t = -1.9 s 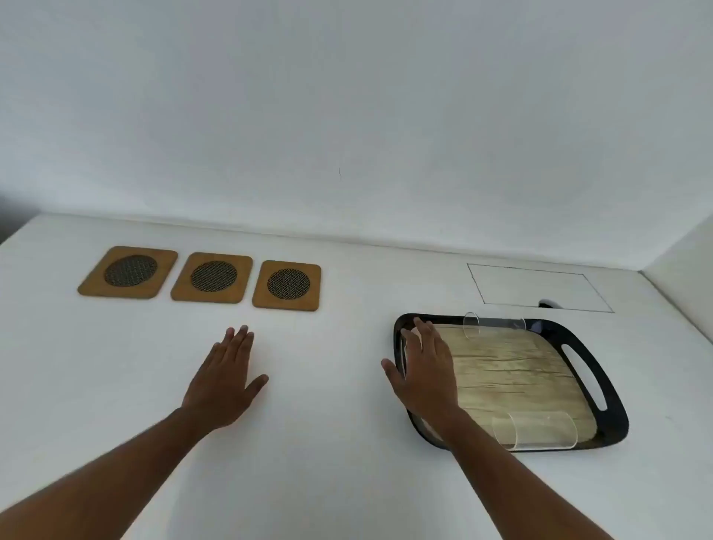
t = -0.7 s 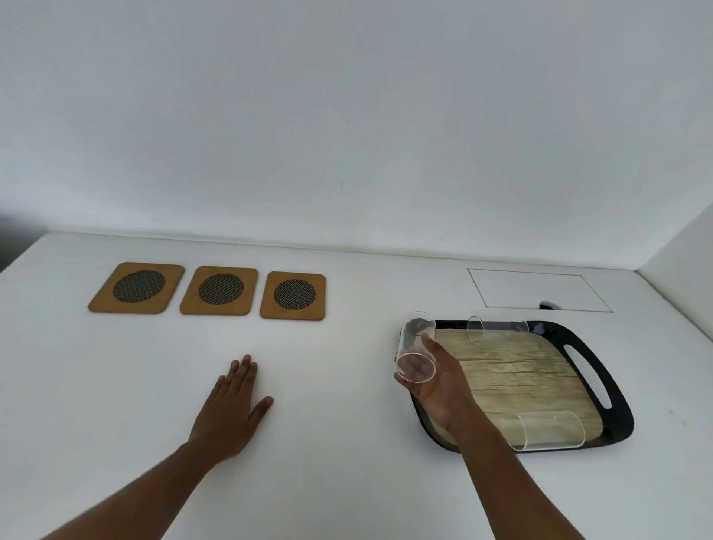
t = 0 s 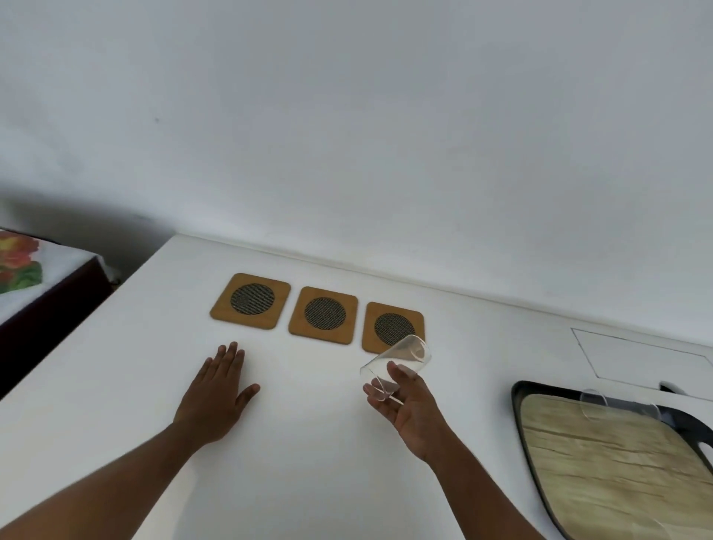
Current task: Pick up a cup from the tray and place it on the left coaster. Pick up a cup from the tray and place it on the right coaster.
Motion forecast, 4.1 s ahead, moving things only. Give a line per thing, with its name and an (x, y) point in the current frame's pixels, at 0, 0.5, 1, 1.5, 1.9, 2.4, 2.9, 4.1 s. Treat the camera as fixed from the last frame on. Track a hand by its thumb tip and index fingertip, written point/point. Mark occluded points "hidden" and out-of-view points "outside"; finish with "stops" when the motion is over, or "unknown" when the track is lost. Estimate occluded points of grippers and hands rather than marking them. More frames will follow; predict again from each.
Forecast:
clear glass cup: (396, 365) (304, 323) (260, 283) (254, 282) stops
left hand: (256, 379)/(236, 353) (244, 377)/(225, 340) (243, 376)/(224, 340) (243, 374)/(224, 338) (243, 374)/(224, 338) (251, 381)/(239, 346) (394, 438)/(377, 389) (434, 441)/(407, 396)
right hand: (386, 365)/(389, 370) (281, 331)/(305, 328) (242, 302)/(268, 287) (238, 302)/(261, 284) (240, 305)/(276, 284) (335, 349)/(354, 337) (511, 404)/(515, 407) (606, 396)/(586, 414)

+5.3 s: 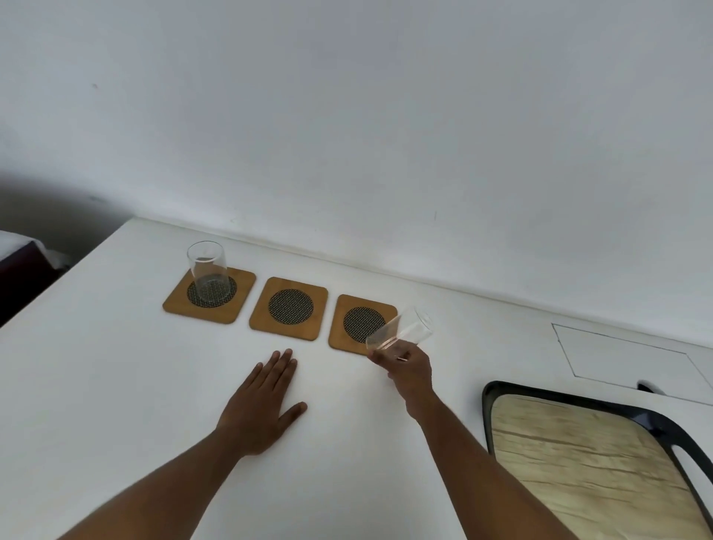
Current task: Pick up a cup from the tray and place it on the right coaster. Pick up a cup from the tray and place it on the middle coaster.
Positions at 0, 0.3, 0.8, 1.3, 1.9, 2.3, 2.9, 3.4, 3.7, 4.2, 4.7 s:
clear glass cup: (400, 333) (384, 318) (373, 305) stops
clear glass cup: outside outside outside outside outside outside outside (633, 523) (603, 495) (476, 428) (367, 378)
left hand: (304, 400)/(292, 357) (304, 399)/(292, 356) (303, 399)/(292, 355) (303, 398)/(292, 354) (303, 400)/(291, 357) (352, 437)/(339, 382) (444, 501)/(428, 437) (445, 502)/(430, 440) (445, 498)/(428, 437) (499, 456)/(460, 444) (384, 417)/(356, 377)
right hand: (366, 351)/(386, 362) (355, 341)/(380, 329) (345, 324)/(372, 319) (345, 325)/(377, 317) (354, 336)/(388, 323) (437, 382)/(453, 373) (591, 524)/(619, 507) (588, 527)/(606, 528) (584, 514)/(618, 493) (463, 468)/(501, 417) (397, 413)/(398, 381)

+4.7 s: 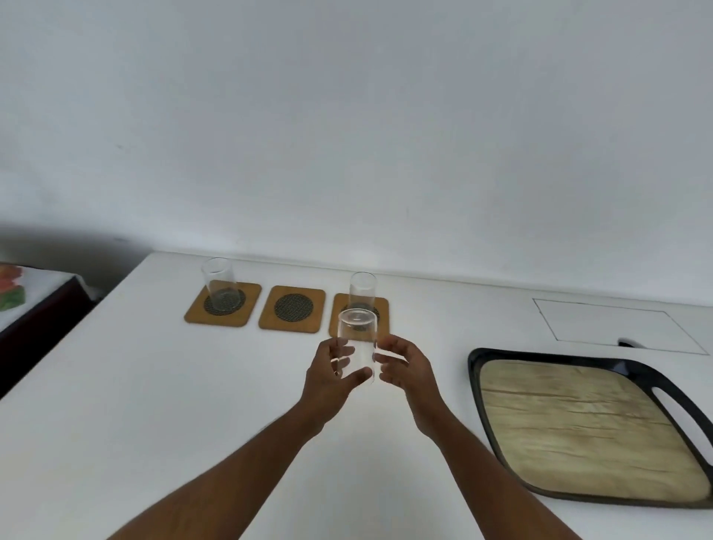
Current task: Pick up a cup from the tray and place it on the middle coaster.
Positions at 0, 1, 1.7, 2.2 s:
clear glass cup: (356, 343) (291, 291) stops
left hand: (372, 370)/(348, 344) (236, 374)/(227, 343) stops
right hand: (381, 364)/(383, 343) (279, 307)/(303, 293) (274, 299)/(304, 284) (273, 299)/(306, 284)

